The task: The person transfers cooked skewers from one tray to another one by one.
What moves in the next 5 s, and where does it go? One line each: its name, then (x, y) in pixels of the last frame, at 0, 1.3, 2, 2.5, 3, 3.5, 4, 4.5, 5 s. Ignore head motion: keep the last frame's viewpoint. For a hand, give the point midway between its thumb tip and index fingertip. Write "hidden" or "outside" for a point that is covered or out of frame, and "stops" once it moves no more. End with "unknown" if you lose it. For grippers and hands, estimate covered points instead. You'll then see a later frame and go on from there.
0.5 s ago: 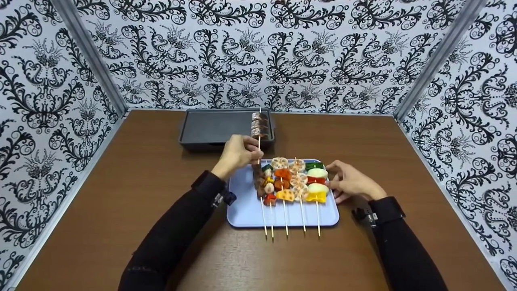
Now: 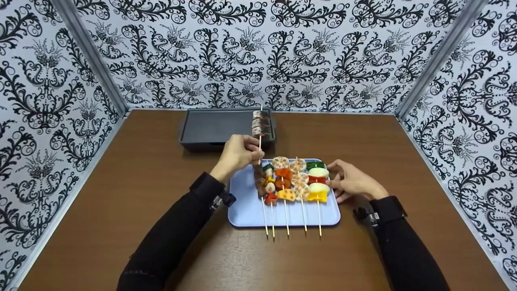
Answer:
skewer of gray-brown fish chunks: (261, 129) (256, 136) (248, 149) (245, 159) (245, 169) (247, 177) (244, 183) stops
left hand: (263, 151) (257, 164) (248, 181) (246, 192) (247, 202) (248, 208) (247, 214) stops

